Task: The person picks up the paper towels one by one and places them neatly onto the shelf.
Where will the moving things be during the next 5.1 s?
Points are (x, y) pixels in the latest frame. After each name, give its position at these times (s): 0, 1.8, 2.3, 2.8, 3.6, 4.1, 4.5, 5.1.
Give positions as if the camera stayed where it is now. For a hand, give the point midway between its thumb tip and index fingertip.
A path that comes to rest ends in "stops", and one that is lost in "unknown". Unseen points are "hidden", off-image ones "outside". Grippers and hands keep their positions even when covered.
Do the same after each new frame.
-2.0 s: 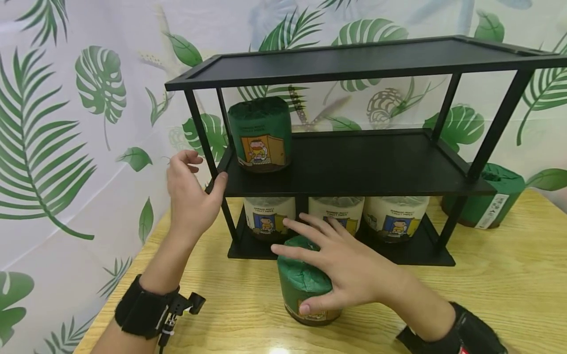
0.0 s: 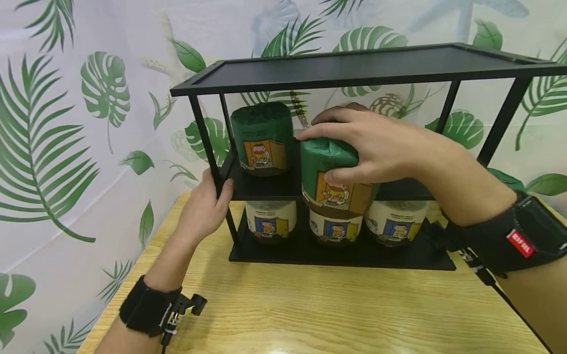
green-wrapped paper roll: (338, 176) (332, 137) stops
green-wrapped paper roll: (496, 193) (496, 193) (496, 193) (482, 201) (498, 246) (516, 298) (440, 305) (332, 303)
left hand: (238, 174) (232, 169) (296, 191) (421, 270) (461, 243) (474, 259) (401, 259) (321, 264)
right hand: (318, 158) (428, 148) (530, 152) (489, 173) unknown

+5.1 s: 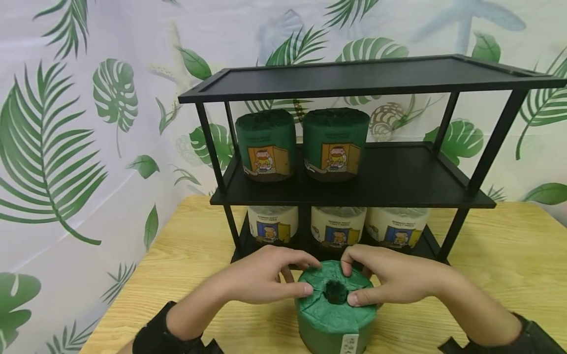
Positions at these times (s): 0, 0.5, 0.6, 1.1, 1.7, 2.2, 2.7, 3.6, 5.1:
green-wrapped paper roll: (335, 309) (329, 308) (330, 309) (317, 303) (320, 302) (317, 297) (316, 297) (312, 294) (315, 292)
left hand: (323, 269) (316, 283) (319, 285) (308, 270) (315, 282) (311, 271) (313, 285) (305, 273) (310, 279)
right hand: (354, 276) (348, 270) (349, 271) (340, 273) (336, 261) (344, 266) (336, 255) (341, 267) (332, 253)

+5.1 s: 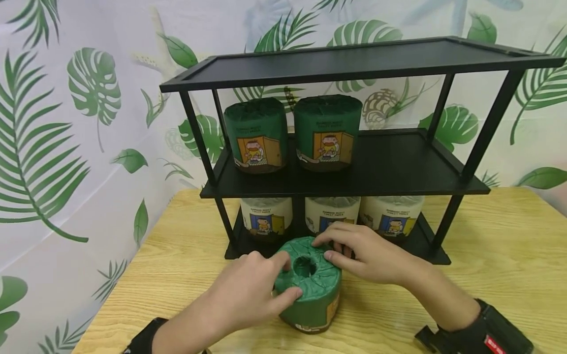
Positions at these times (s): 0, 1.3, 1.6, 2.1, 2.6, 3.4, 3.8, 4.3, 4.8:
green-wrapped paper roll: (308, 285) (308, 288) (308, 287) (308, 288) (311, 289) (380, 226) (449, 172) (443, 161) (424, 146)
left hand: (303, 272) (299, 262) (284, 245) (219, 174) (228, 176) (229, 176) unknown
right hand: (326, 245) (333, 256) (324, 251) (304, 270) (306, 267) (386, 215) (459, 165) (449, 153) (448, 151)

